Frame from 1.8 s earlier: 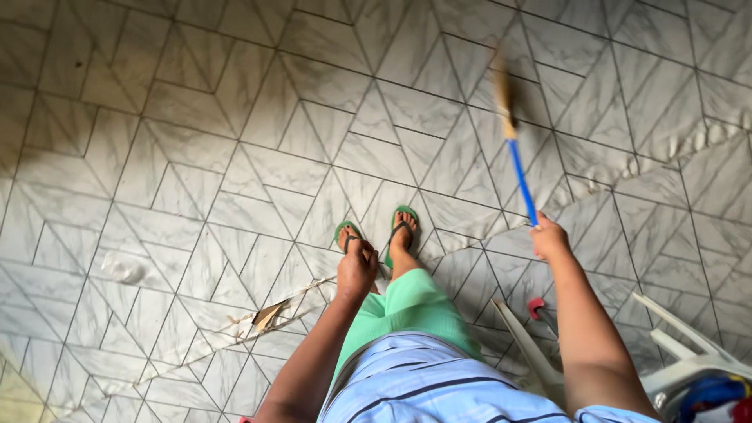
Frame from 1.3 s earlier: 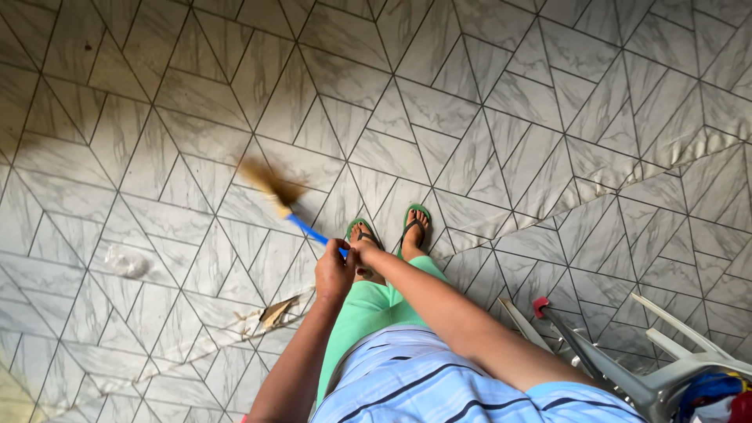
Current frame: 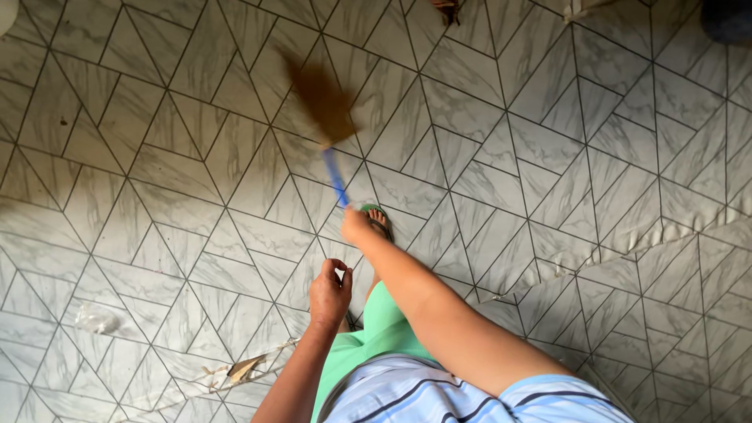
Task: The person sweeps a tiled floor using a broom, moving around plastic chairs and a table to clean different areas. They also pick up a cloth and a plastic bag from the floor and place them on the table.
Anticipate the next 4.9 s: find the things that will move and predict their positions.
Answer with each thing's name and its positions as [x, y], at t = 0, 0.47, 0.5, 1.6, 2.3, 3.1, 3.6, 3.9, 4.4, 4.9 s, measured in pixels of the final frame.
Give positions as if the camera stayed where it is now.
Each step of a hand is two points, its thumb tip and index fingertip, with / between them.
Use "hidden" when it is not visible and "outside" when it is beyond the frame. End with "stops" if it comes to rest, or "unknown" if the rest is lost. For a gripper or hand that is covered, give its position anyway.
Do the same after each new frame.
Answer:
straw broom with blue handle: [328, 147] [407, 130] [430, 129] [403, 116] [408, 124] [356, 181] [154, 268] [315, 207] [197, 398] [428, 395]
left hand: [349, 270]/[340, 269] [354, 267]/[347, 265] [355, 267]/[347, 265] [338, 262]/[331, 260] [334, 265]/[327, 261] [318, 282]/[311, 281] [271, 323]/[264, 326] [310, 328]/[301, 332] [346, 383]/[343, 390] [391, 399]/[389, 409]
right hand: [348, 216]/[347, 200] [454, 246]/[451, 223] [465, 246]/[466, 223] [428, 199]/[433, 185] [441, 213]/[441, 190] [402, 250]/[405, 231] [293, 268]/[282, 253] [369, 222]/[371, 217] [270, 322]/[266, 320] [400, 323]/[403, 319]

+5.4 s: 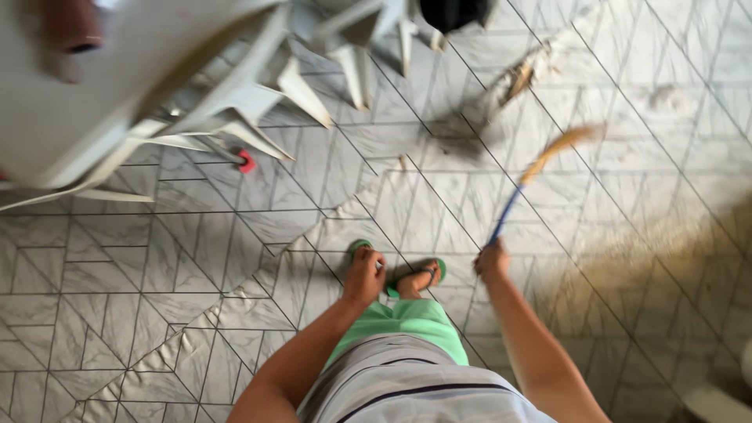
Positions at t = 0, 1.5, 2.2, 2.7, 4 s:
straw broom with blue handle: [522, 184] [390, 146] [334, 126] [320, 108] [320, 108]
left hand: [383, 267]/[380, 260] [256, 191]/[241, 185] [96, 78]/[88, 70] [85, 11]/outside outside
right hand: [503, 232]/[486, 247] [342, 90]/[339, 85] [157, 58]/[169, 67] outside outside

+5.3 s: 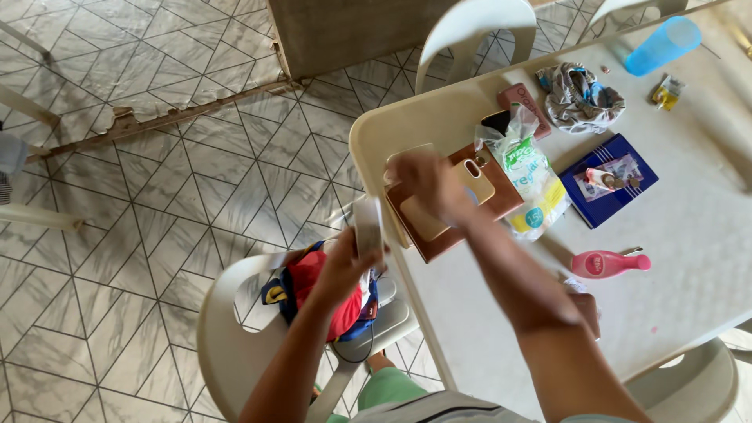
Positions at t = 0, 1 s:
small white rectangular box: [368, 227] [294, 246]
left hand: [380, 254]/[377, 234] [315, 265]/[308, 253]
right hand: [407, 178]/[399, 172] [368, 154]/[339, 143]

